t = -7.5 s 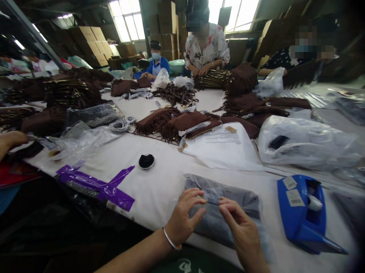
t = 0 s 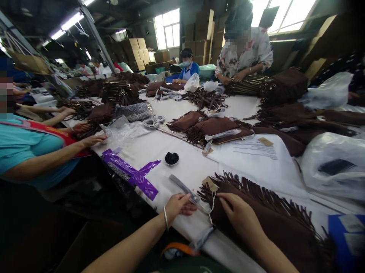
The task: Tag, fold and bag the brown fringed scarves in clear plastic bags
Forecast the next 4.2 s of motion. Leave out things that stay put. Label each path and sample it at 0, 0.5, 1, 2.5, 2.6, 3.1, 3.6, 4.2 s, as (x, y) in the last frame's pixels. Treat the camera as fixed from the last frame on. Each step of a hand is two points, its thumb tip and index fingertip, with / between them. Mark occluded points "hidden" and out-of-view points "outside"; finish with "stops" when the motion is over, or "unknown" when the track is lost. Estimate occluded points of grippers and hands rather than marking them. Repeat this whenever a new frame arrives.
brown fringed scarf with tag: (265, 221) (255, 221) (260, 221) (269, 229) (271, 231) (279, 239) (276, 234) (261, 217)
left hand: (191, 194)/(193, 199) (192, 196)/(194, 203) (194, 209)/(195, 211) (191, 221)/(190, 212) (201, 240)/(194, 241) (240, 245)/outside (230, 232)/(224, 245) (214, 198)/(222, 206)
right hand: (223, 201)/(218, 197) (214, 185)/(213, 182) (216, 180)/(214, 184) (238, 243)/(229, 219) (240, 243)/(228, 219) (239, 248)/(234, 221) (243, 248)/(237, 226) (251, 248)/(234, 227)

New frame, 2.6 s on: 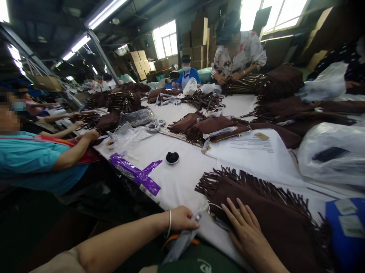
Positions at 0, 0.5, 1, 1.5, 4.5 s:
brown fringed scarf with tag: (263, 215) (271, 223) (268, 219) (253, 203) (248, 214)
left hand: (199, 226)/(193, 229) (236, 231)/(244, 260) (226, 218)/(222, 232) (210, 190)/(218, 197) (208, 172)/(207, 178)
right hand: (236, 230)/(224, 208) (234, 232)/(229, 209) (239, 234)/(231, 212) (245, 232)/(228, 213) (341, 253)/(313, 245)

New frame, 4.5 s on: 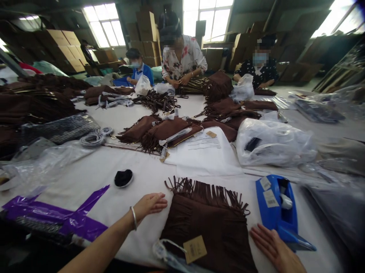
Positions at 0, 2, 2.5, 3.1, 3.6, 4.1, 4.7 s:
brown fringed scarf with tag: (208, 226) hidden hidden (178, 199) stops
clear plastic bag with printed text: (202, 151) (202, 151) (204, 154) (205, 153) (203, 152) (204, 159) (205, 169)
left hand: (165, 192)/(166, 197) (131, 172)/(133, 172) (192, 174)/(192, 175) (193, 166)/(193, 169) (198, 167)/(198, 170) unknown

